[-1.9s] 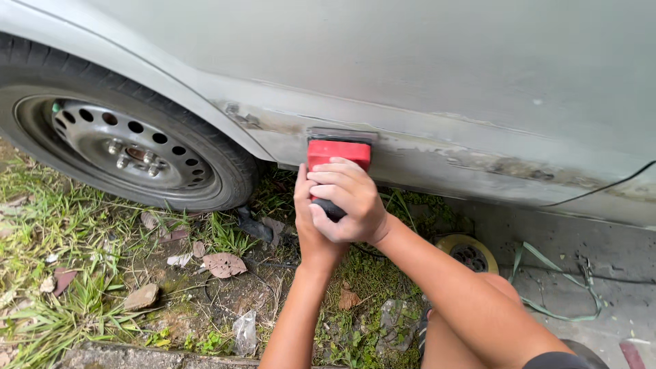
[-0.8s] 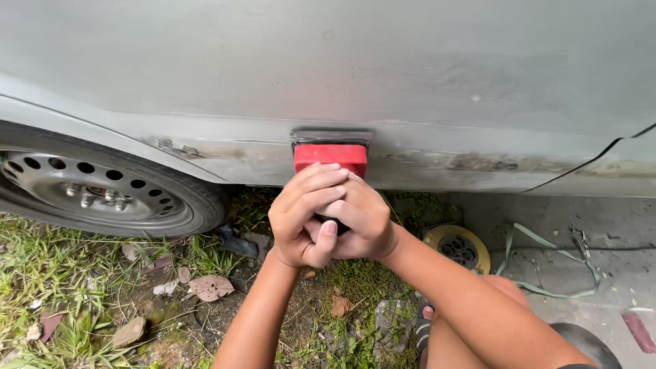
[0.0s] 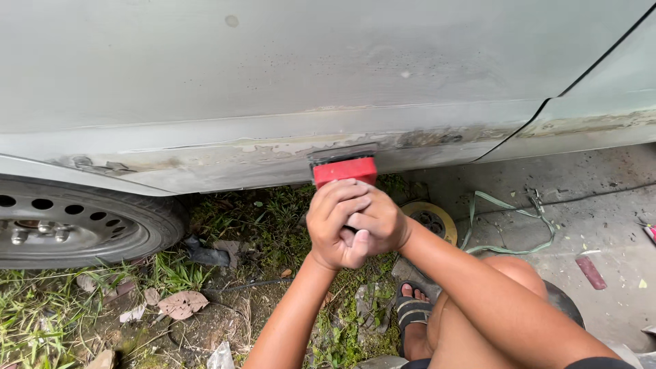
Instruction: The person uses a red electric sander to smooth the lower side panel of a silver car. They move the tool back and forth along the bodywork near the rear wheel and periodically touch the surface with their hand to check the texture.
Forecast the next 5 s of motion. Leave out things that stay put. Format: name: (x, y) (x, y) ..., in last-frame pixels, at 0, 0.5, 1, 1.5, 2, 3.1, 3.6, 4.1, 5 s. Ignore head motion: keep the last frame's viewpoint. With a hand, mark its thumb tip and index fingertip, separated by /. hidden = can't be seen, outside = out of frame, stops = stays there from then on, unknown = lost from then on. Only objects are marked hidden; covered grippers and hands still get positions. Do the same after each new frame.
red electric sander: (344, 179) (347, 172) (339, 171) (344, 165) (340, 159) (205, 204) (249, 190) (158, 214) (159, 217)
left hand: (368, 236)/(370, 202) (377, 228)/(372, 195) (373, 223)/(369, 189) (375, 223)/(370, 185) (376, 215)/(370, 182) (172, 255)/(201, 215) (225, 209)/(241, 205) (123, 185)/(125, 191) (117, 168)/(110, 178)
right hand: (336, 233)/(342, 224) (336, 225)/(339, 216) (347, 219)/(338, 205) (345, 217)/(341, 201) (346, 213)/(343, 197) (192, 237)/(195, 235) (224, 241)/(231, 232) (137, 257)/(148, 240) (152, 251)/(161, 243)

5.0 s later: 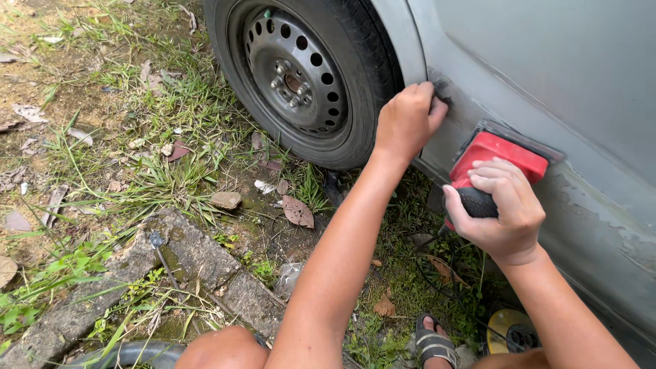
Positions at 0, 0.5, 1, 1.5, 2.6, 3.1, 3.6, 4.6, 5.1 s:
red electric sander: (495, 169) (477, 154) (509, 165) (513, 168) (519, 168) (524, 170) (510, 165) (508, 170) (493, 174)
left hand: (438, 104)/(425, 106) (442, 97)/(437, 83) (440, 91)/(437, 88) (453, 110)/(452, 99) (455, 105)/(452, 96) (435, 112)/(433, 118) (445, 118)/(442, 121) (445, 114)/(440, 118) (403, 119)/(404, 116)
right hand: (447, 183)/(475, 186) (429, 169)/(454, 170) (458, 182)/(484, 183) (460, 184)/(486, 184) (464, 185)/(490, 186) (469, 188)/(496, 188) (454, 182)/(480, 182) (460, 186)/(483, 190) (446, 191)/(465, 193)

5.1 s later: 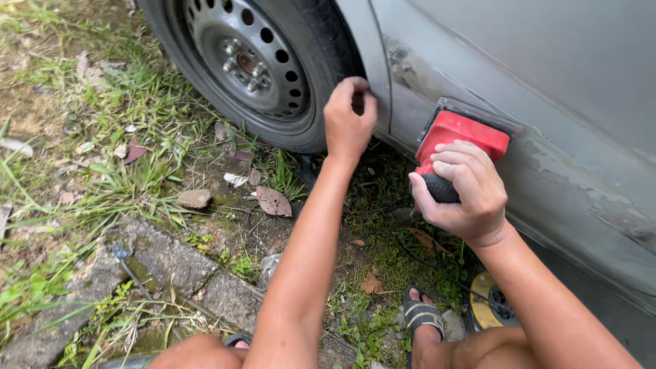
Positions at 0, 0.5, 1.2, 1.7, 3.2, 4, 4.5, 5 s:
red electric sander: (461, 146) (505, 174) (467, 157) (502, 164) (623, 213) (646, 239) outside outside
left hand: (366, 91)/(366, 87) (413, 88)/(399, 92) (367, 90)/(367, 93) (404, 81)/(403, 82) (566, 249)/(519, 199) (616, 279)/(577, 233) (654, 332)/(619, 286) outside
right hand: (413, 169)/(433, 169) (462, 198)/(486, 200) (418, 179)/(441, 180) (463, 181)/(490, 185) (614, 253)/(623, 257) (600, 274)/outside (613, 307)/(648, 302) (641, 350)/outside

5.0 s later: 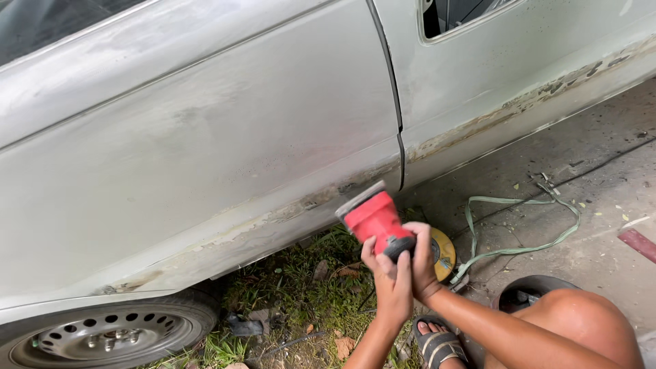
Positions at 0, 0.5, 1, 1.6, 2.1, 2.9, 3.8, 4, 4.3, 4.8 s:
red electric sander: (376, 220) (393, 184) (391, 206) (392, 179) (392, 195) (390, 182) (384, 193) (392, 182) (387, 182) (388, 193)
left hand: (404, 255)/(399, 248) (423, 221)/(397, 206) (415, 233)/(387, 222) (420, 213)/(391, 198) (418, 227)/(391, 212) (417, 215)/(391, 201) (411, 223)/(386, 208) (419, 216)/(392, 198) (413, 213)/(387, 199) (411, 225)/(388, 209)
right hand: (388, 255)/(405, 231) (408, 205)/(420, 192) (388, 226)/(412, 210) (398, 202)/(413, 185) (387, 214)/(410, 201) (390, 201)/(411, 187) (384, 210)/(405, 198) (392, 201)/(414, 187) (386, 202)/(407, 186) (384, 212)/(407, 198)

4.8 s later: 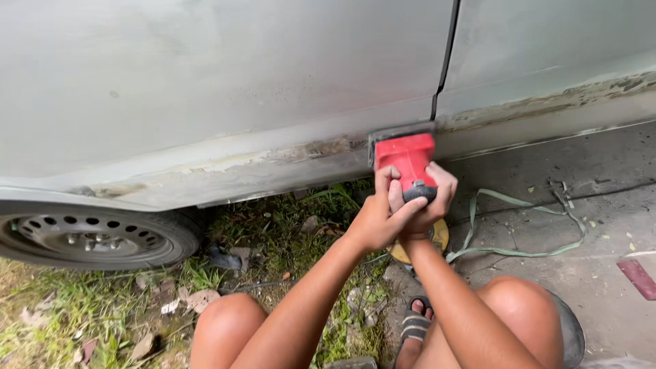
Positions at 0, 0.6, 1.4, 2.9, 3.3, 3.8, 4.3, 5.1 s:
red electric sander: (405, 161) (406, 146) (403, 164) (397, 181) (409, 158) (410, 161) (407, 165) (408, 149)
left hand: (422, 201)/(400, 178) (422, 191)/(396, 169) (424, 204)/(401, 181) (415, 215)/(394, 194) (425, 197)/(403, 175) (429, 200)/(406, 179) (427, 201)/(404, 180) (428, 190)/(402, 167)
right hand: (395, 180)/(425, 170) (414, 181)/(424, 158) (397, 181)/(424, 173) (391, 196)/(417, 189) (397, 175)/(430, 167) (403, 178)/(431, 172) (401, 180)/(429, 175) (400, 162)/(434, 157)

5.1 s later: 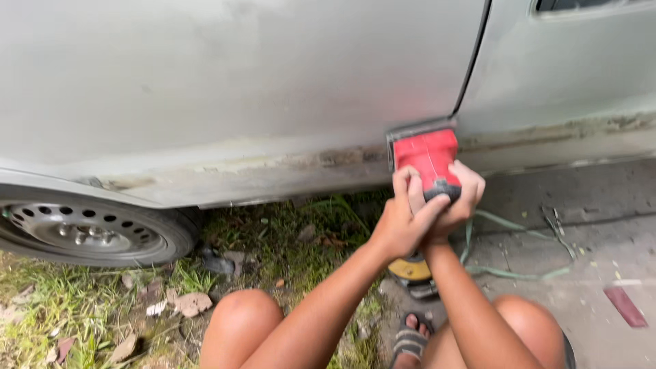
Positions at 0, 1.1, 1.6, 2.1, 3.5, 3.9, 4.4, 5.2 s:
red electric sander: (425, 159) (431, 151) (418, 173) (430, 163) (421, 162) (423, 163) (421, 173) (422, 171)
left hand: (444, 200)/(417, 177) (464, 195)/(480, 151) unknown
right hand: (415, 171)/(449, 169) (425, 190)/(453, 186) (410, 190)/(438, 185) (420, 180)/(451, 175) (409, 178)/(441, 175) (411, 181)/(441, 175) (414, 190)/(440, 186) (415, 187)/(441, 184)

